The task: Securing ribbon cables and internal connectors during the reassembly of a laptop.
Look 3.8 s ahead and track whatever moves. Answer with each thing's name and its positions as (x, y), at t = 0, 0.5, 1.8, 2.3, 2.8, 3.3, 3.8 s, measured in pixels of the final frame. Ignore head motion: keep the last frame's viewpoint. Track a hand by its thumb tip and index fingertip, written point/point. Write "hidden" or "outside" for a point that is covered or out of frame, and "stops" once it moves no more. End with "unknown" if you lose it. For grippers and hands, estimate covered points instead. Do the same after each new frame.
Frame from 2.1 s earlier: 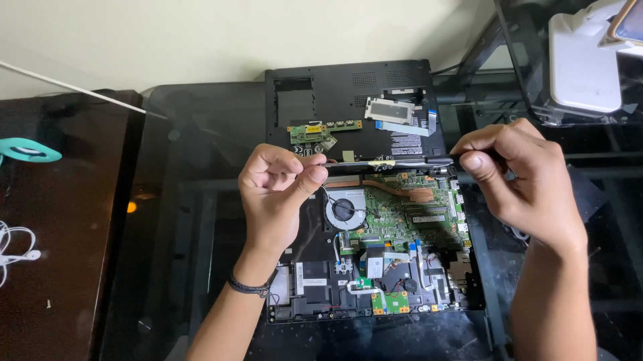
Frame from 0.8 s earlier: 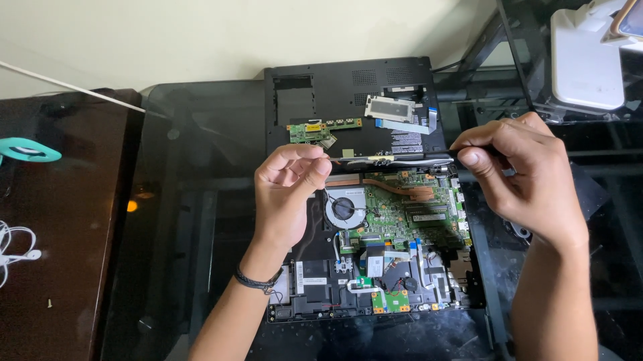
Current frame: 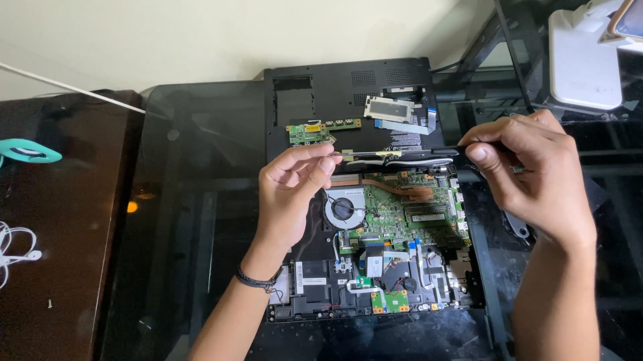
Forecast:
black precision screwdriver with blue cap: (417, 153) (428, 163) (402, 201) (394, 168) (388, 176) (390, 178) (383, 168)
left hand: (330, 165)/(331, 151) (336, 175)/(338, 158) (357, 218)/(358, 214) (356, 200)/(369, 194) (380, 191)/(384, 183) (384, 194)/(391, 198) (383, 187)/(388, 193)
right hand: (469, 147)/(467, 150) (486, 144)/(484, 146) (412, 197)/(405, 195) (392, 160)/(394, 135) (379, 171)/(385, 146) (378, 176)/(377, 159) (379, 164)/(372, 137)

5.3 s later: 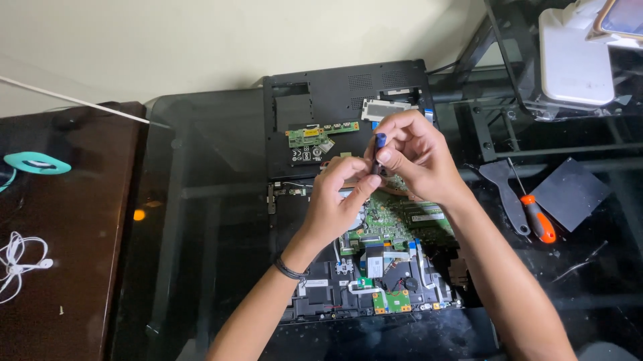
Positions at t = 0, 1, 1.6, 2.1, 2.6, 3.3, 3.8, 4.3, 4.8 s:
black precision screwdriver with blue cap: (377, 165) (379, 180) (388, 191) (453, 149) (389, 194) (375, 205) (366, 203) (365, 210) (377, 166)
left hand: (377, 179)/(374, 173) (375, 190)/(385, 193) (347, 183)/(358, 181) (323, 208)/(340, 203) (325, 204)/(329, 207) (335, 205)/(339, 211) (326, 203)/(337, 202) (338, 217)/(344, 216) (349, 223)/(354, 227)
right hand: (376, 153)/(376, 131) (367, 174)/(359, 170) (378, 179)/(372, 161) (455, 111)/(445, 102) (387, 198)/(379, 196) (373, 212)/(372, 212) (360, 205)/(358, 204) (361, 213)/(363, 215) (377, 178)/(381, 172)

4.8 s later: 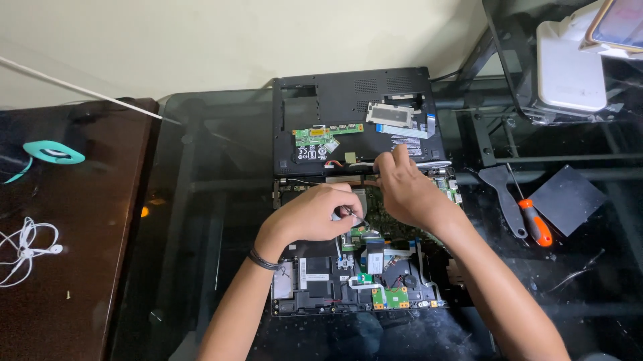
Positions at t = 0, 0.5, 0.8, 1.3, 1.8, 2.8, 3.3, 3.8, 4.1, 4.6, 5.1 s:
black precision screwdriver with blue cap: (380, 165) (368, 141) (369, 137) (381, 147) stops
thin black cable with white connector: (350, 213) (326, 180) (329, 177) (340, 188) (330, 179) (326, 190) (331, 196) (336, 202) (328, 193) stops
left hand: (351, 220)/(356, 224) (321, 182)/(327, 179) (319, 177)/(327, 175) (341, 191)/(350, 181) (319, 182)/(322, 178) (320, 188)/(321, 188) (320, 188)/(319, 188) (317, 188)/(320, 188) (313, 185)/(320, 185) (311, 184)/(317, 184) (322, 189)/(322, 186)
right hand: (379, 179)/(383, 174) (375, 182)/(373, 189) (398, 176)/(390, 178) (409, 162)/(403, 165) (356, 186)/(348, 185) (338, 211)/(334, 199) (373, 198)/(356, 193) (410, 163)/(393, 162) (338, 211)/(340, 186) (325, 228)/(330, 190) (349, 205)/(343, 203)

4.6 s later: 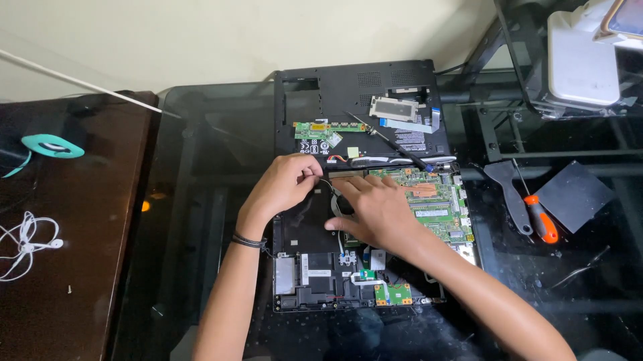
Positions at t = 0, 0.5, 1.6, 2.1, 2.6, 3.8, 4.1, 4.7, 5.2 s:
small green wireless card with white label: (334, 139) (334, 139) (334, 139) (334, 139) hidden (349, 158) (336, 146) (331, 148) (326, 142)
black and white toothbrush: (402, 160) (402, 160) (402, 160) (402, 160) (402, 160) (402, 164) (402, 163) (384, 141) (399, 123)
thin black cable with white connector: (330, 186) (330, 187) (337, 200) (339, 200) (337, 201) (343, 202) stops
left hand: (314, 179)/(320, 178) (325, 184)/(325, 180) (329, 186)/(324, 184) (329, 186)/(323, 185) (326, 184)/(323, 183) (356, 167)/(355, 148) (335, 157)/(344, 133) (324, 153)/(336, 141) (320, 148)/(333, 133)
right hand: (328, 223)/(333, 184) (352, 200)/(346, 198) (377, 166)/(374, 165) (331, 152)/(346, 138) (350, 147)/(355, 152) (413, 163)/(414, 156) (409, 163)/(412, 158) (394, 145)/(391, 135) (412, 129)/(408, 124)

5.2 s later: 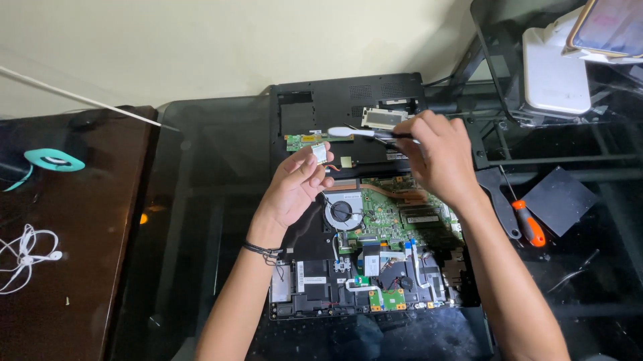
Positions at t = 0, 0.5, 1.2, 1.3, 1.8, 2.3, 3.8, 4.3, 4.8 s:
small green wireless card with white label: (320, 153) (323, 146) (329, 152) (331, 151) (332, 157) (333, 157) (358, 170) (362, 164) (328, 150)
black and white toothbrush: (380, 134) (377, 138) (383, 141) (386, 140) (380, 147) (382, 144) (400, 145) (405, 134) (370, 146)
left hand: (313, 158)/(326, 144) (318, 147)/(328, 142) (322, 154)/(333, 142) (323, 155)/(336, 140) (331, 163)/(342, 144) (326, 161)/(338, 148) (353, 178)/(355, 153) (360, 173)/(363, 150) (328, 159)/(329, 148)
right hand: (401, 140)/(397, 135) (391, 145)/(388, 137) (398, 146)/(395, 140) (400, 143)/(399, 136) (399, 149)/(392, 141) (401, 146)/(394, 138) (371, 170)/(375, 161) (372, 163)/(371, 169) (386, 147)/(381, 142)

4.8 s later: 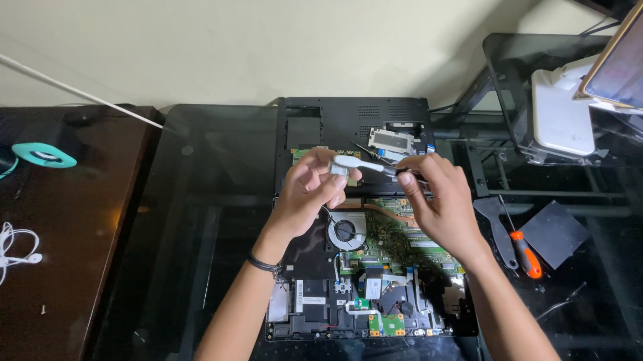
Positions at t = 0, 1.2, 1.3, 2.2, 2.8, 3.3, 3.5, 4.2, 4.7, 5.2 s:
small green wireless card with white label: (339, 169) (339, 158) (338, 154) (374, 183) (344, 167) (341, 162) (345, 164) (347, 170) (354, 172) (378, 193)
black and white toothbrush: (384, 169) (385, 166) (392, 162) (408, 159) (392, 172) (396, 170) (399, 176) (406, 168) (419, 149) (425, 158)
left hand: (343, 180)/(343, 168) (336, 160)/(348, 146) (333, 160)/(345, 145) (369, 194)/(374, 171) (340, 174)/(344, 157) (339, 174)/(342, 152) (339, 177)/(346, 155) (344, 178)/(348, 158) (351, 180)/(357, 163) (376, 204)/(382, 172)
right hand: (400, 172)/(395, 166) (403, 172)/(400, 170) (413, 168)/(413, 166) (382, 184)/(382, 195) (407, 168)/(404, 182) (414, 166)/(415, 167) (413, 169)/(417, 174) (422, 164)/(424, 167) (409, 180)/(413, 170) (379, 183)/(381, 181)

